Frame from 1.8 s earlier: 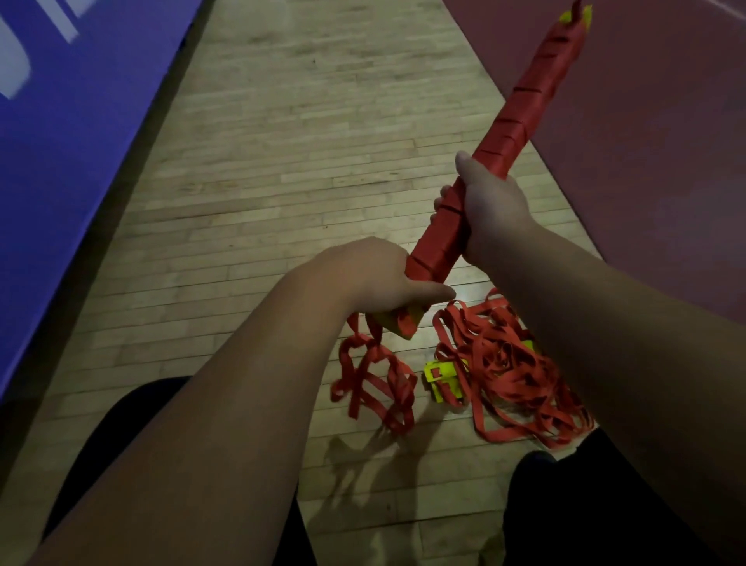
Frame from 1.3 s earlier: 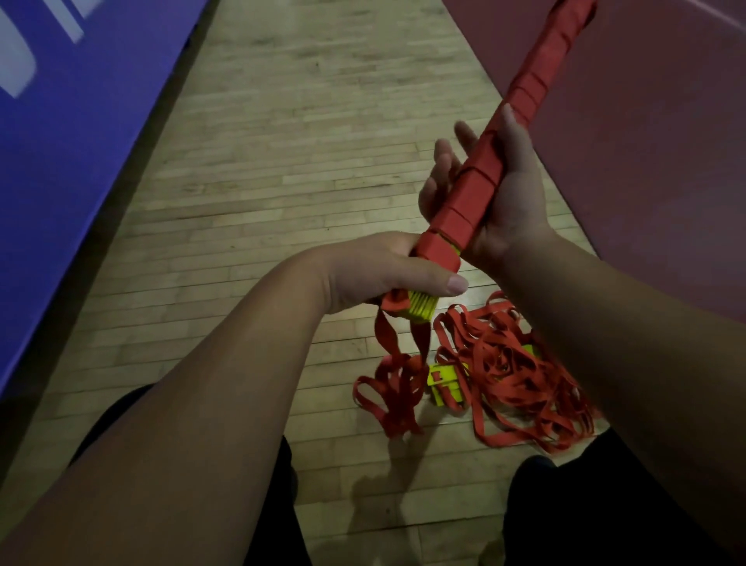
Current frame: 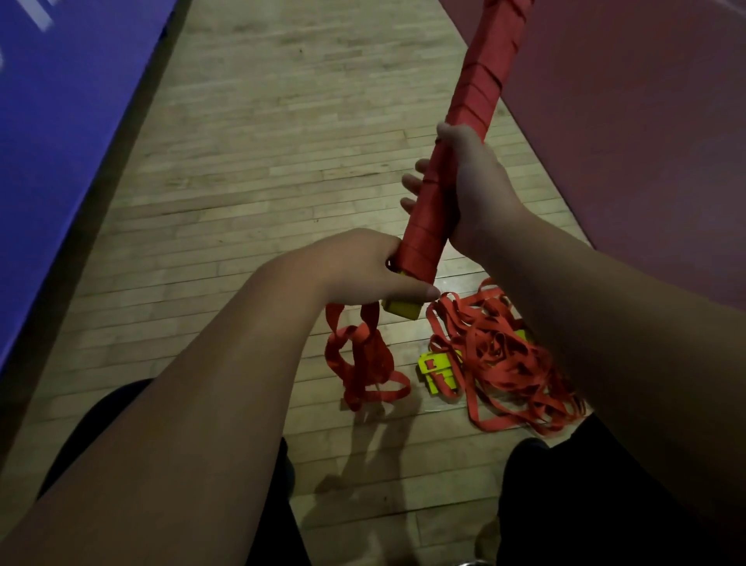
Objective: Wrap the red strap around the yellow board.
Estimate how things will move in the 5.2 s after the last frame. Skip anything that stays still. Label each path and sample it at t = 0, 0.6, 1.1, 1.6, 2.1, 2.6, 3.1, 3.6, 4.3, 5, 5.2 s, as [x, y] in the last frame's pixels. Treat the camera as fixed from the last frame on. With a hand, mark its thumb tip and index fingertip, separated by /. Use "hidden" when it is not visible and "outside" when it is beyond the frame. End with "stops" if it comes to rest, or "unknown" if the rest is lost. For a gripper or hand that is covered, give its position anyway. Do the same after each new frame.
yellow board bundle wrapped in red strap: [457, 146] [464, 153] [458, 136] [428, 136] [423, 147] [427, 133] [437, 125] [435, 120] [454, 110] [414, 114] [399, 107]
red strap: [364, 356] [346, 361] [376, 348] [378, 341] [329, 325] [328, 292] [344, 288] [344, 356] [352, 346] [339, 357] [332, 359]
left hand: [440, 289]/[406, 280] [447, 301]/[400, 300] [445, 270]/[436, 268] [439, 239]/[428, 253] [348, 278]/[341, 280] [352, 229]/[342, 219] [350, 202]/[350, 192] [389, 287]/[387, 221] [423, 260]/[413, 263] [430, 245]/[389, 265] [425, 248]/[409, 261]
right hand: [434, 131]/[438, 146] [440, 151]/[463, 147] [429, 137]/[434, 158] [386, 183]/[391, 188] [405, 225]/[422, 201] [407, 209]/[429, 185] [417, 207]/[440, 183] [405, 193]/[428, 174] [414, 173]/[439, 158] [410, 149]/[420, 133] [396, 163]/[405, 147]

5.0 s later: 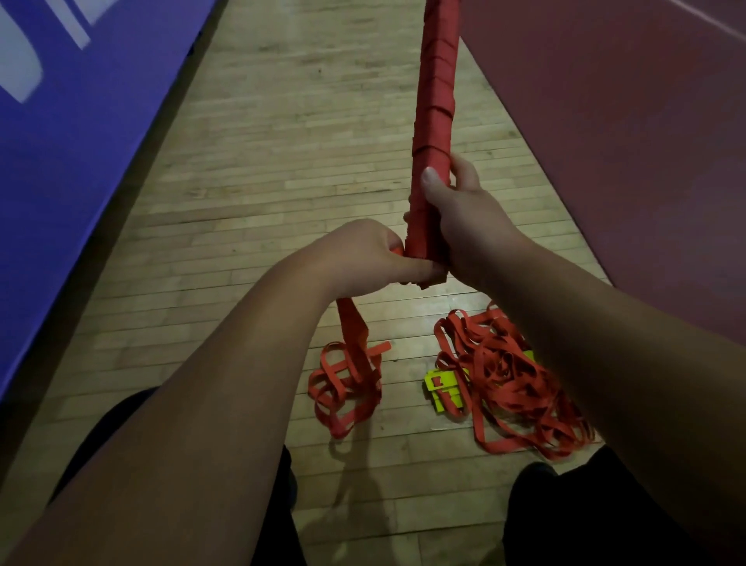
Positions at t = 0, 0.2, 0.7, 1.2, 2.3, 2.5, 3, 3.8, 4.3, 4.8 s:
yellow board bundle wrapped in red strap: [432, 140] [419, 134] [458, 162] [466, 161] [437, 196] [448, 206] [432, 209] [430, 239] [429, 231] [436, 253]
red strap: [352, 371] [346, 372] [353, 378] [352, 385] [348, 382] [349, 387] [353, 386] [360, 386] [355, 385] [364, 386]
left hand: [445, 266]/[403, 283] [439, 268]/[423, 280] [447, 315]/[441, 317] [457, 312]/[415, 322] [452, 329]/[405, 337] [444, 357]/[421, 357] [443, 299]/[390, 310] [447, 335]/[427, 325] [391, 329]/[389, 325] [433, 323]/[429, 323]
right hand: [427, 173]/[437, 157] [414, 186]/[422, 170] [432, 170]/[429, 175] [442, 165]/[452, 178] [452, 146]/[422, 180] [452, 134]/[411, 167] [418, 183]/[426, 178] [392, 205]/[405, 194] [423, 230]/[424, 230] [400, 220]/[438, 206]

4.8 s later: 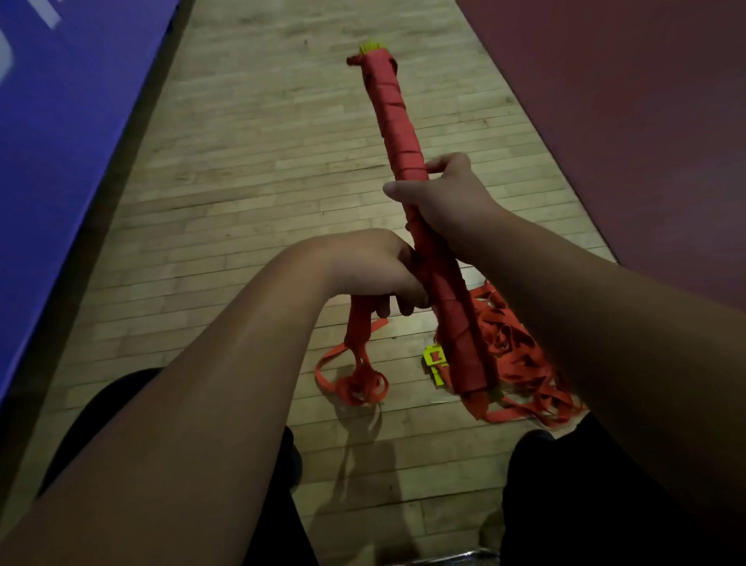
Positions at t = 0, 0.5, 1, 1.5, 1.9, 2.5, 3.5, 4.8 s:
yellow board bundle wrapped in red strap: [424, 224] [430, 204] [428, 208] [433, 207] [433, 211] [435, 214] [418, 187] [447, 202]
red strap: [356, 362] [371, 359] [380, 353] [383, 355] [381, 357] [376, 354] [353, 353] [361, 343]
left hand: [423, 296]/[420, 296] [459, 280]/[421, 285] [418, 315]/[418, 283] [420, 308]/[427, 282] [419, 310]/[429, 283] [433, 305]/[435, 276] [427, 242]/[376, 275] [447, 240]/[418, 274]
right hand: [386, 191]/[426, 175] [391, 171]/[410, 170] [387, 170]/[413, 158] [392, 171]/[418, 162] [391, 177]/[418, 166] [393, 178]/[421, 167] [403, 171]/[430, 150] [444, 98]/[422, 140]

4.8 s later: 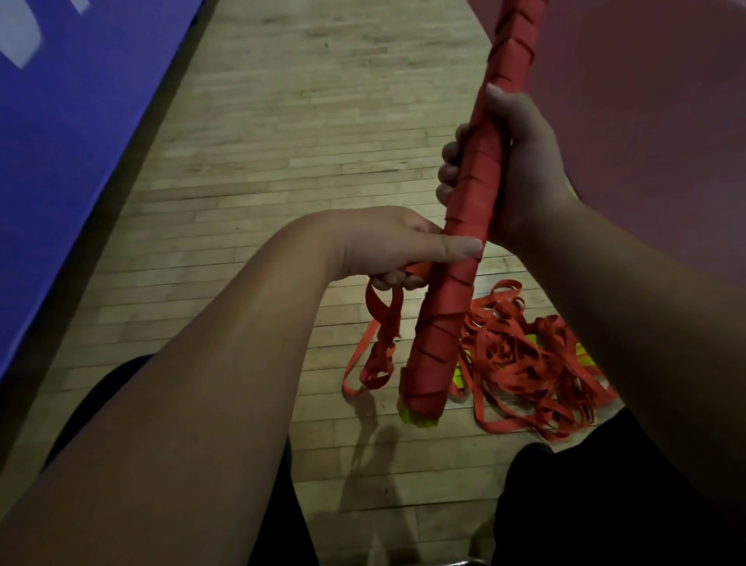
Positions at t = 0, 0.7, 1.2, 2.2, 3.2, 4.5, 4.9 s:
yellow board bundle wrapped in red strap: [473, 204] [464, 211] [468, 206] [382, 152] [347, 162] [323, 119] [266, 104]
red strap: [378, 338] [376, 296] [383, 327] [380, 315] [328, 297] [359, 282] [350, 256]
left hand: [471, 241]/[439, 274] [474, 267]/[435, 271] [490, 266]/[439, 285] [417, 188]/[406, 200] [391, 167]/[374, 208] [381, 111]/[376, 164] [346, 86]/[347, 132]
right hand: [478, 101]/[451, 142] [466, 133]/[462, 164] [456, 130]/[458, 151] [406, 184]/[375, 234] [425, 188]/[414, 253] [374, 196]/[400, 162] [404, 195]/[408, 181]

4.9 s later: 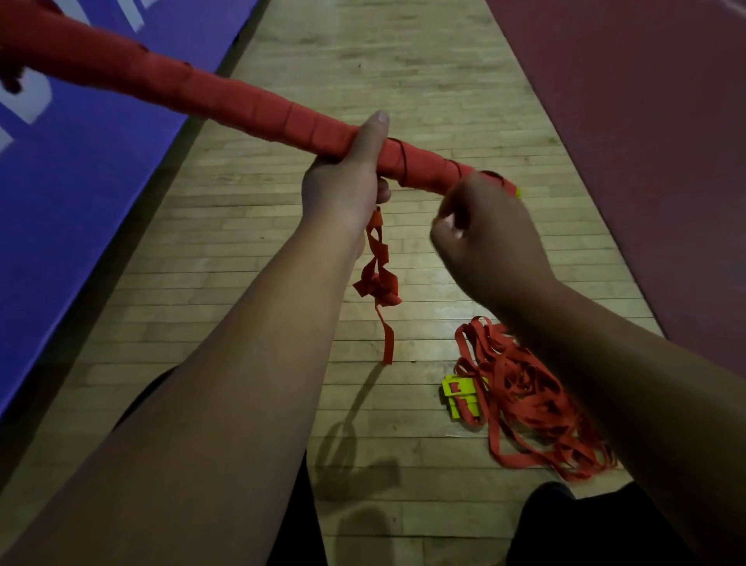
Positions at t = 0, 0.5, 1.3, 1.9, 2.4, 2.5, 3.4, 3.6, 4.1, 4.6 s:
yellow board bundle wrapped in red strap: [309, 131] [333, 120] [325, 112] [312, 110] [325, 109] [327, 109] [329, 109] [326, 108] [337, 107] [352, 111]
red strap: [378, 280] [408, 280] [420, 299] [421, 310] [410, 293] [413, 298] [417, 295] [439, 297] [408, 299] [417, 304]
left hand: [388, 118]/[384, 160] [422, 104]/[422, 151] [394, 94]/[391, 139] [380, 91]/[379, 136] [393, 92]/[388, 135] [393, 93]/[389, 136] [398, 91]/[394, 136] [396, 91]/[389, 135] [410, 89]/[403, 135] [415, 93]/[410, 139]
right hand: [436, 224]/[442, 210] [398, 312]/[399, 286] [414, 307]/[430, 314] [415, 303]/[422, 294] [417, 275]/[422, 292] [420, 279]/[419, 295] [448, 321]/[450, 321] [474, 332]/[483, 328] [432, 363]/[451, 372] [431, 328]/[430, 312]

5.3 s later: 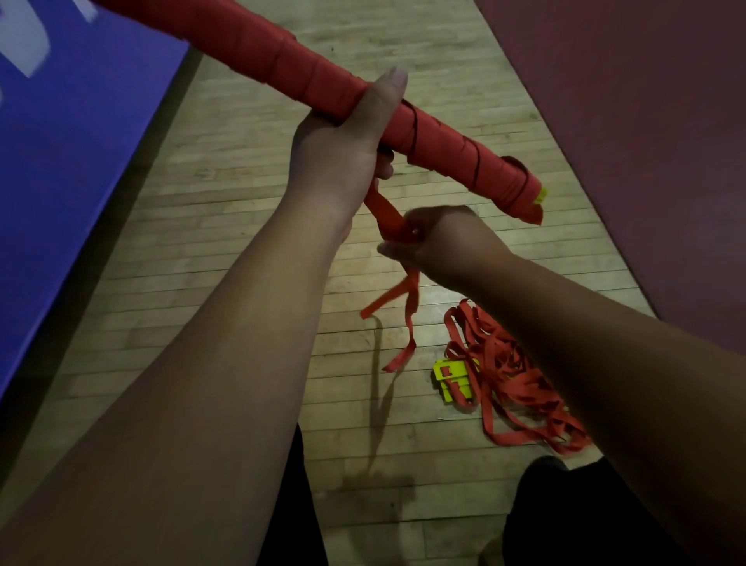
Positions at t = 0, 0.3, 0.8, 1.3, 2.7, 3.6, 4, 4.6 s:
yellow board bundle wrapped in red strap: [332, 93] [325, 92] [325, 103] [394, 141] [360, 141] [406, 135] [400, 145] [380, 157]
red strap: [406, 268] [403, 295] [375, 307] [389, 321] [366, 309] [362, 296] [360, 292] [347, 299]
left hand: [400, 77]/[393, 125] [399, 74]/[390, 120] [399, 104]/[386, 137] [437, 161]/[421, 186] [375, 119]/[372, 185] [404, 114]/[399, 167] [411, 122]/[400, 174] [407, 112]/[383, 197]
right hand: [380, 245]/[389, 236] [408, 322]/[442, 323] [404, 192]/[401, 215] [414, 240]/[396, 239] [391, 214]/[388, 179] [418, 201]/[393, 202] [396, 217]/[399, 205] [375, 229]/[406, 201]

